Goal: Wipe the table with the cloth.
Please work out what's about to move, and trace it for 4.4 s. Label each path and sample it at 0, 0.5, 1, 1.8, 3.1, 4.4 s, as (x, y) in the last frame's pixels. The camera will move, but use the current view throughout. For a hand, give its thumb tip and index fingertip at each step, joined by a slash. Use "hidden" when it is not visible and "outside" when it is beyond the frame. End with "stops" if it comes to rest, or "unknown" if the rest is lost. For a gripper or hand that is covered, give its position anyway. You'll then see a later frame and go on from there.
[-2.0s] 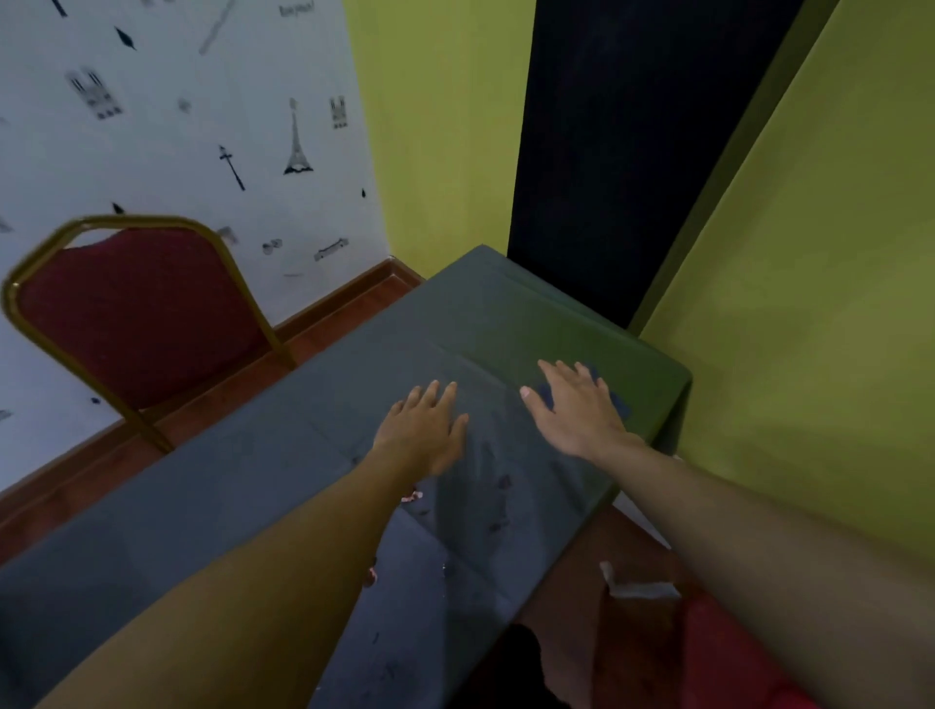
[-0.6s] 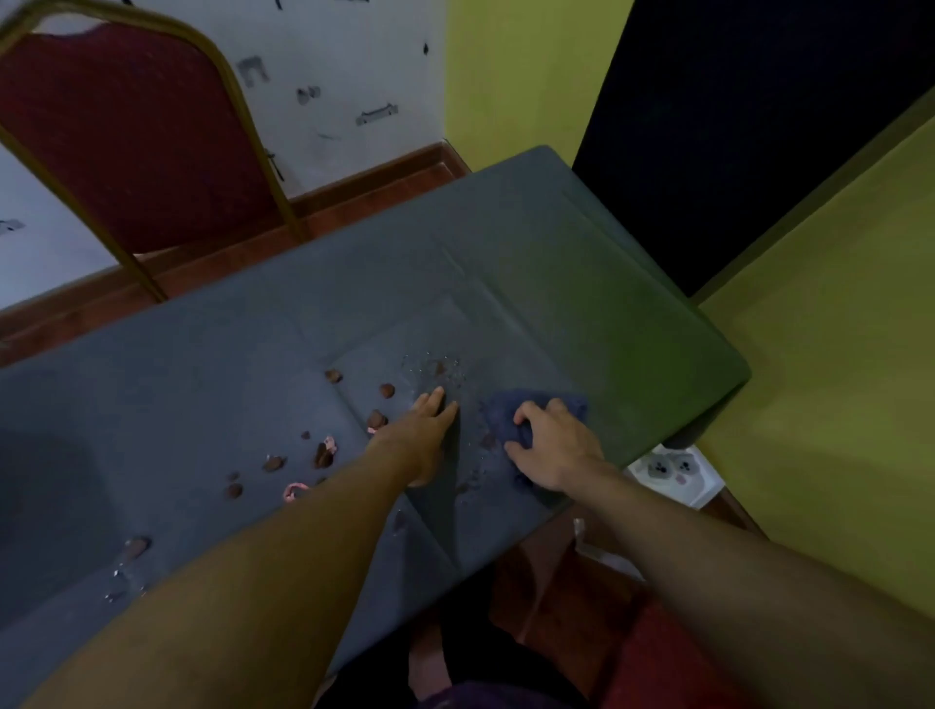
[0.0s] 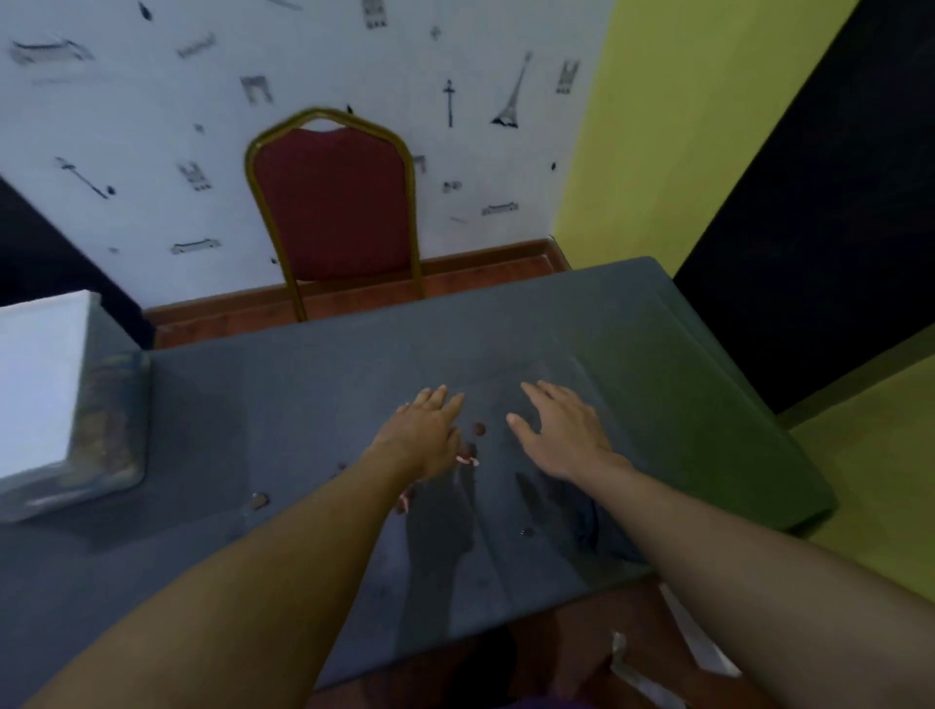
trash bin with black liner: hidden hidden (52, 605) (52, 605) (52, 605) (80, 605)
left hand: (459, 425)/(456, 386) (256, 443)/(251, 394) outside outside outside (22, 672)/(27, 641)
right hand: (511, 411)/(528, 379) (330, 420)/(355, 373) (103, 506)/(140, 441) outside outside (110, 596)/(131, 573)

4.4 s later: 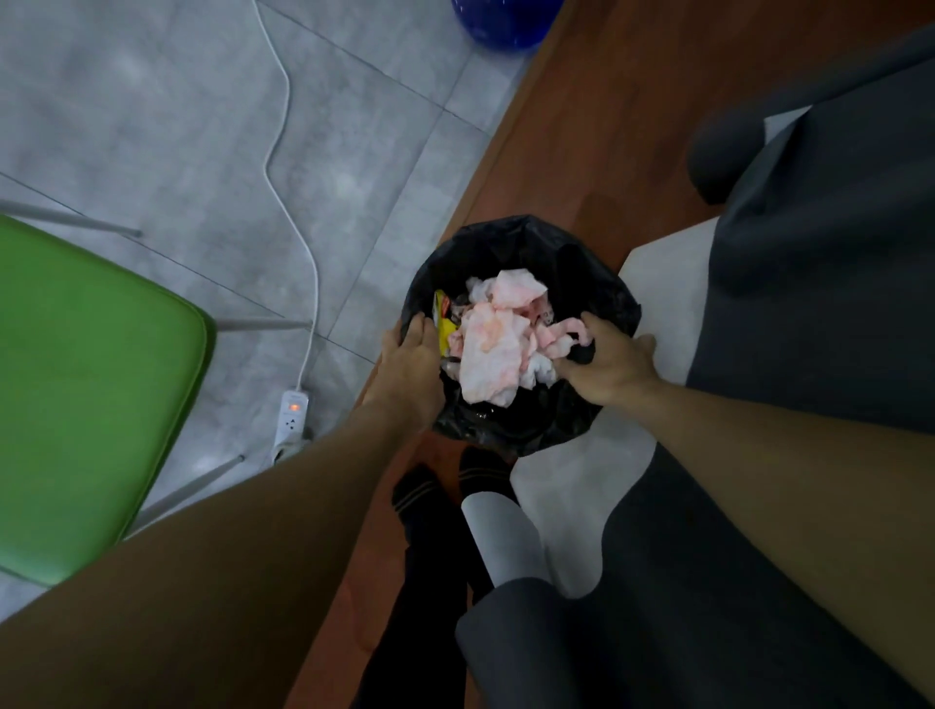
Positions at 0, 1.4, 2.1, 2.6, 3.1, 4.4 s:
trash bin with black liner: (514, 336) hidden hidden hidden hidden outside

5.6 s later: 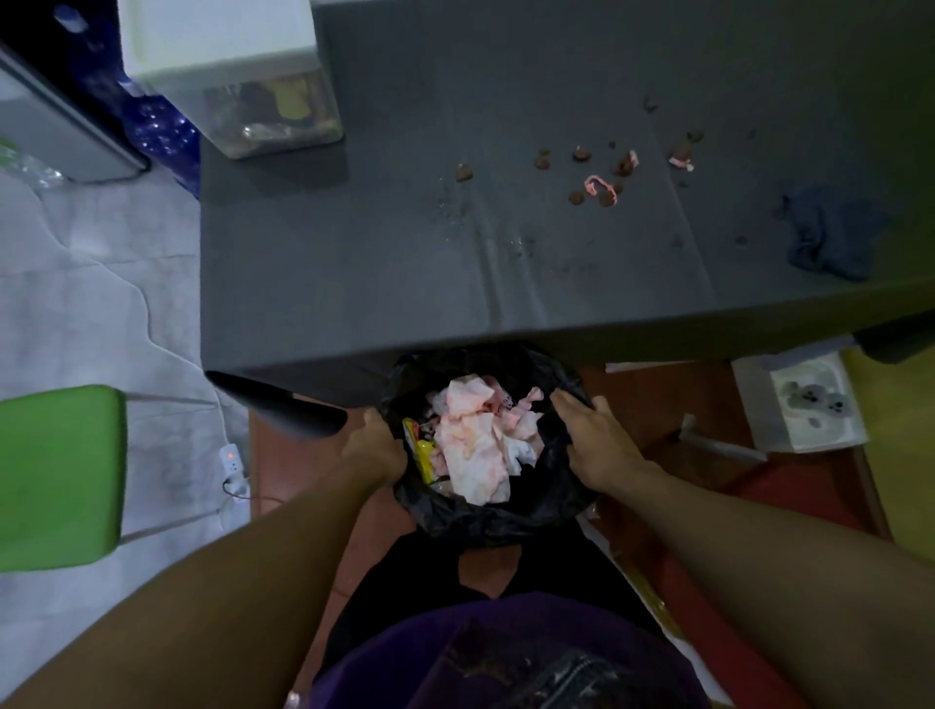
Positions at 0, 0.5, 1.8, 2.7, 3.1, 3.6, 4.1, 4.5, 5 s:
dark blue cloth: (833, 230) (833, 230) (774, 115) (661, 140) (684, 114) (621, 105) (585, 108) (515, 146) (492, 208)
trash bin with black liner: (485, 443) (553, 409) (595, 378) (596, 377) (596, 375) (598, 375) (592, 375) (574, 374) (565, 379)
brown and pink food scraps: (605, 175) (605, 175) (605, 175) (588, 204) (584, 207) (584, 207) (596, 210) stops
left hand: (398, 440)/(376, 424) (471, 424)/(462, 417) (517, 384)/(505, 380) (510, 385)/(504, 390) (510, 383)/(508, 387) (509, 382)/(504, 379) (497, 384)/(497, 386) (483, 379)/(481, 382) (473, 384)/(469, 390)
right hand: (577, 435)/(556, 386) (640, 328)/(642, 329) (752, 127)/(761, 101) (683, 154)/(669, 137) (684, 138)/(690, 115) (636, 128)/(620, 115) (612, 118)/(599, 112) (548, 121)/(540, 132) (505, 179)/(493, 200)

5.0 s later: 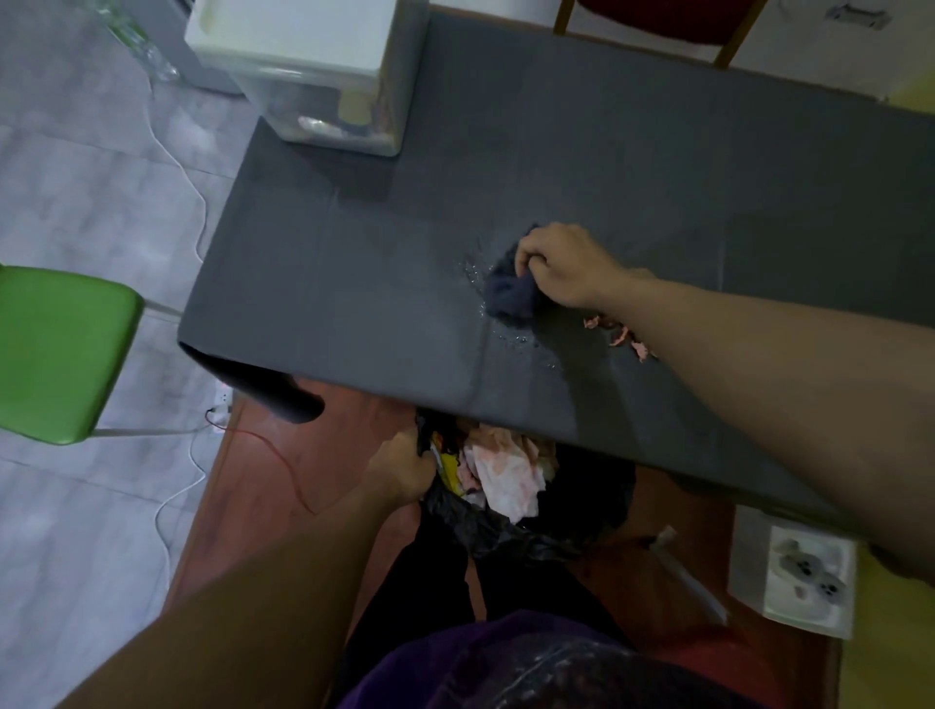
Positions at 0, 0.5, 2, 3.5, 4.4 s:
dark blue cloth: (513, 287) (671, 266) (541, 487) (508, 421) (612, 311)
trash bin with black liner: (523, 485) (547, 494) (552, 513) (548, 501) (548, 500)
brown and pink food scraps: (618, 335) (618, 335) (541, 344) (533, 490) (533, 490)
left hand: (428, 452)/(424, 453) (452, 458)/(451, 455) (464, 464)/(462, 456) (457, 464)/(459, 460) (456, 464)/(457, 462)
right hand: (540, 259)/(521, 275) (704, 280)/(692, 268) (583, 512)/(563, 473) (536, 435)/(517, 422) (611, 338)/(631, 318)

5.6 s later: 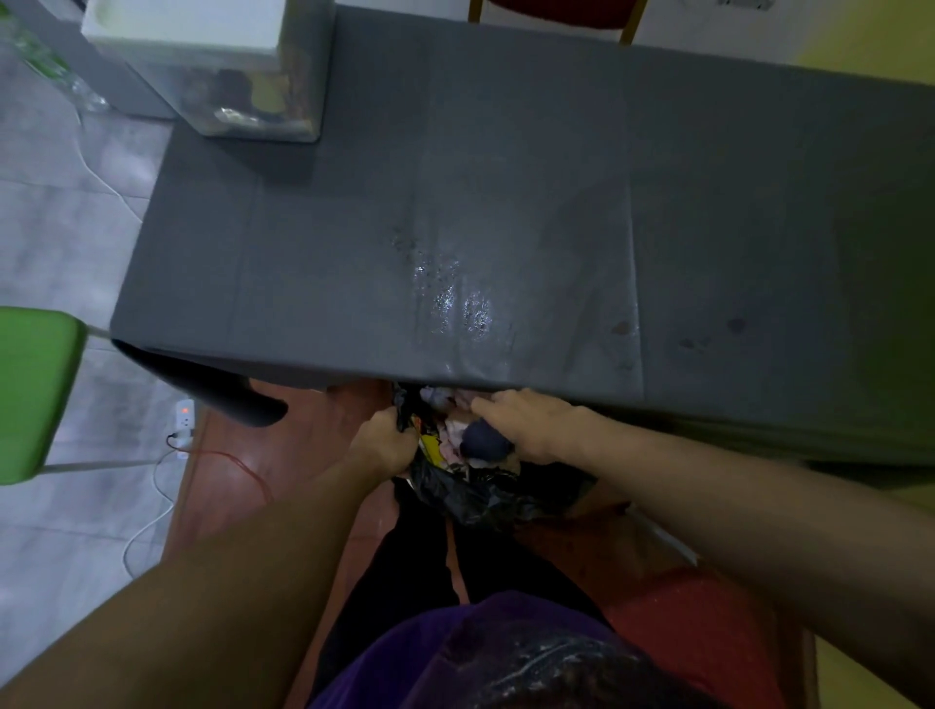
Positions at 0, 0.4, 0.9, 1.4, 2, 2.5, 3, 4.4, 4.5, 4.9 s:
dark blue cloth: (486, 440) (484, 443) (474, 443) (483, 425) (555, 258) (557, 269) (557, 269) hidden hidden hidden
trash bin with black liner: (494, 465) (494, 467) (493, 472) (496, 465) (505, 457) (475, 475) (394, 513) outside outside outside
brown and pink food scraps: (483, 445) (483, 445) (483, 445) (483, 445) (483, 445) (465, 481) (401, 515) outside outside outside
left hand: (406, 429)/(408, 430) (407, 428)/(407, 427) (405, 428)/(405, 429) (407, 429)/(408, 428) (407, 441)/(408, 447) (382, 475)/(386, 477) (298, 525)/(306, 515) outside outside outside
right hand: (513, 435)/(486, 409) (516, 446)/(499, 411) (480, 443)/(496, 414) (483, 417)/(502, 413) (525, 303)/(526, 264) (510, 447)/(510, 433) (486, 473)/(472, 434) (103, 387)/(43, 372) (68, 364)/(11, 351) (20, 285)/outside

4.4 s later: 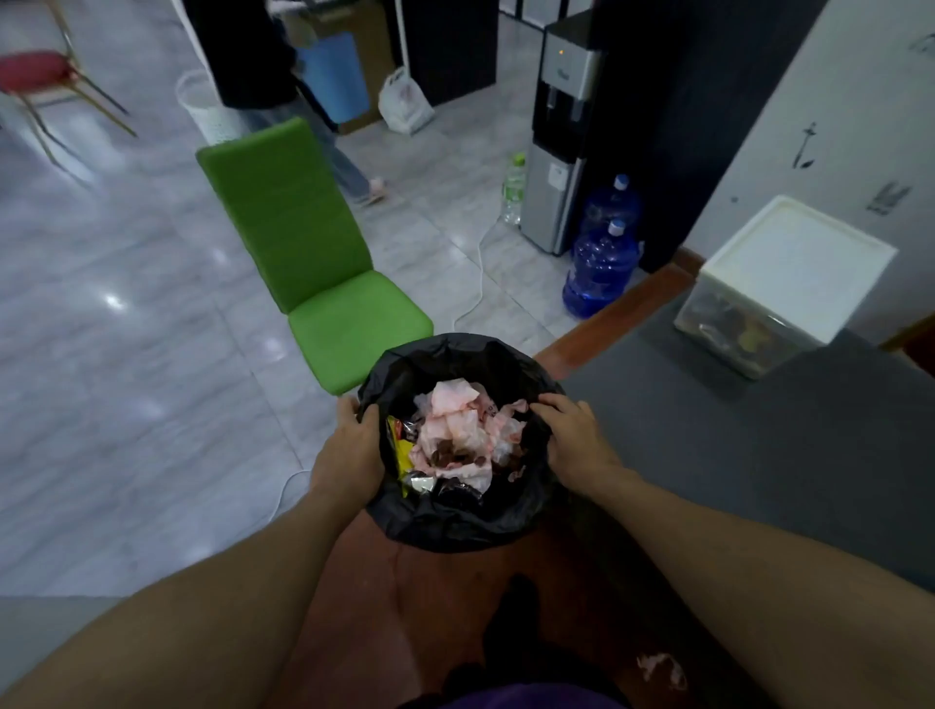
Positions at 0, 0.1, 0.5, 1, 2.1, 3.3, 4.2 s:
trash bin with black liner: (460, 441) (456, 414) (469, 343) (492, 289) (530, 374) (533, 384) (533, 384)
brown and pink food scraps: (453, 453) (450, 429) (458, 362) (484, 312) (525, 390) stops
left hand: (363, 448)/(371, 426) (361, 427)/(368, 403) (381, 363)/(384, 339) (426, 300)/(433, 280) (496, 388)/(495, 366) (515, 299)/(512, 291) (570, 206)/(569, 191)
right hand: (561, 435)/(534, 400) (551, 407)/(526, 376) (547, 344)/(524, 322) (555, 318)/(548, 295) (556, 399)/(568, 383) (548, 301)/(565, 303) (615, 215)/(640, 218)

